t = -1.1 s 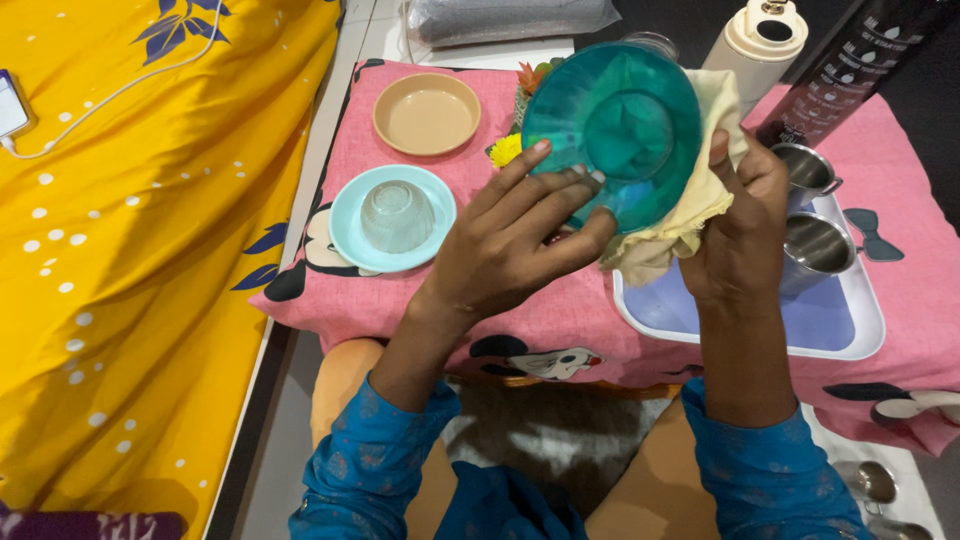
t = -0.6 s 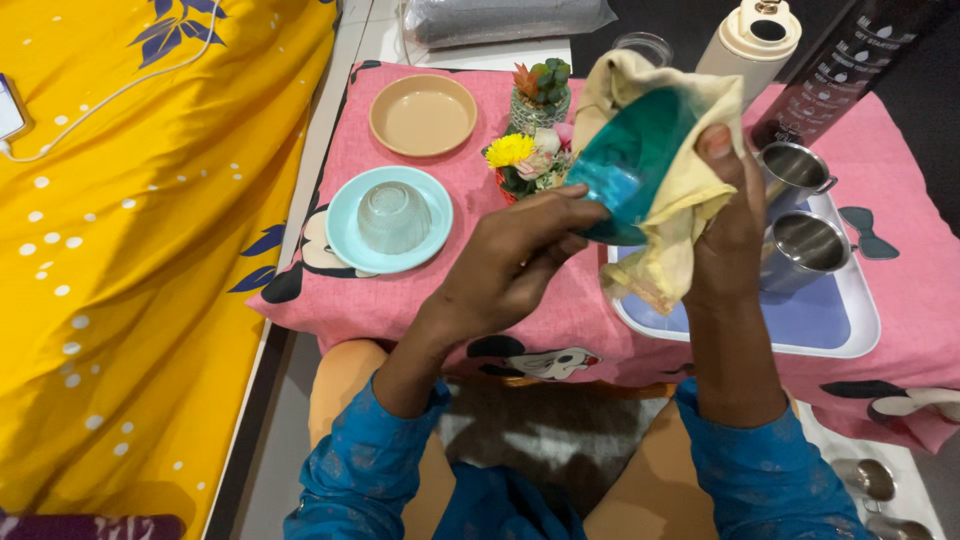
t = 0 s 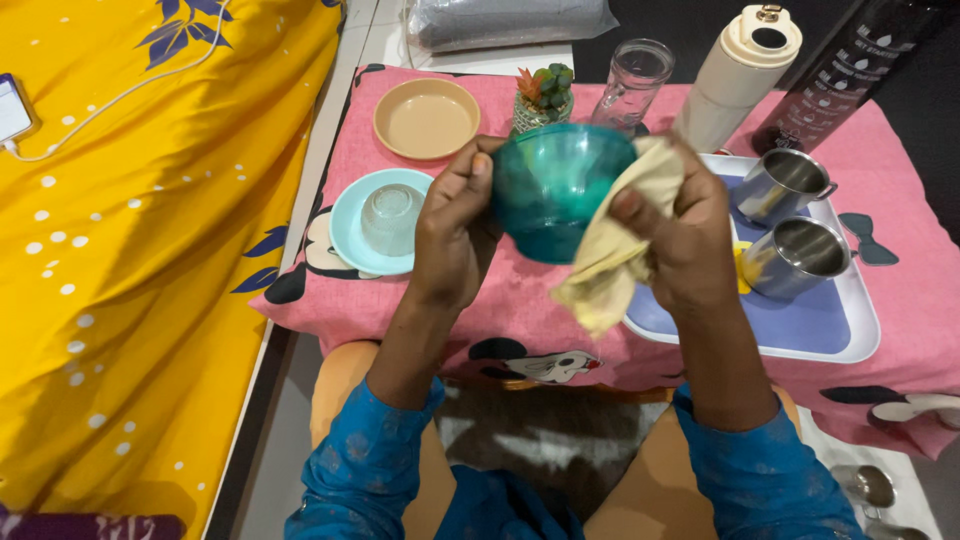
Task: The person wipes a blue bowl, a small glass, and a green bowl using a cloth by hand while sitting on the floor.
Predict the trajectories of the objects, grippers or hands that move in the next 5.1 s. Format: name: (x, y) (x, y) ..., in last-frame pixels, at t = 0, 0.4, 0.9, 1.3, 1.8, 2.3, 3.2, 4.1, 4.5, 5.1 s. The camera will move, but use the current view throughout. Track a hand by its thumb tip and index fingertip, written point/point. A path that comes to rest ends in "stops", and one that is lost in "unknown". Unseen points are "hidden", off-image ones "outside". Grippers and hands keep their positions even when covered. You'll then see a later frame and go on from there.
translucent green bowl: (564, 189) (519, 209) (533, 167) (519, 167) (518, 184) (514, 174) (576, 200) (537, 185) (552, 196) (554, 206)
pale yellow cloth: (618, 240) (559, 262) (578, 238) (549, 254) (541, 184) (522, 209) (634, 219) (550, 235) (586, 177) (566, 178)
left hand: (488, 162)/(520, 162) (468, 157)/(507, 159) (539, 184)/(497, 137) (498, 157)/(498, 113) (469, 131)/(508, 109) (475, 139)/(500, 115) (587, 212)/(566, 157) (502, 170)/(521, 130) (509, 156)/(542, 127) (499, 142)/(559, 130)
right hand: (619, 193)/(623, 164) (543, 248)/(542, 204) (540, 226)/(551, 177) (539, 272)/(526, 210) (537, 218)/(517, 189) (548, 258)/(503, 215) (633, 179)/(615, 148) (558, 260)/(545, 247) (560, 217)/(562, 210) (569, 216)/(544, 198)

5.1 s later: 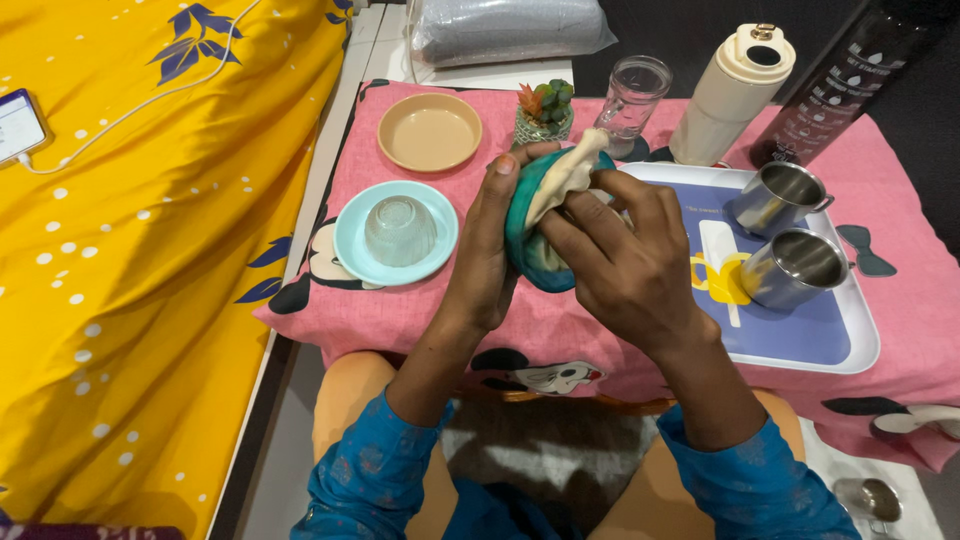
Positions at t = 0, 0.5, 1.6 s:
translucent green bowl: (552, 219) (557, 209) (578, 229)
pale yellow cloth: (564, 192) (578, 200) (606, 286)
left hand: (499, 158)/(558, 146) (513, 171)/(548, 147) (579, 236)/(578, 184)
right hand: (567, 229)/(542, 212) (578, 242)/(571, 179) (594, 234)/(582, 239)

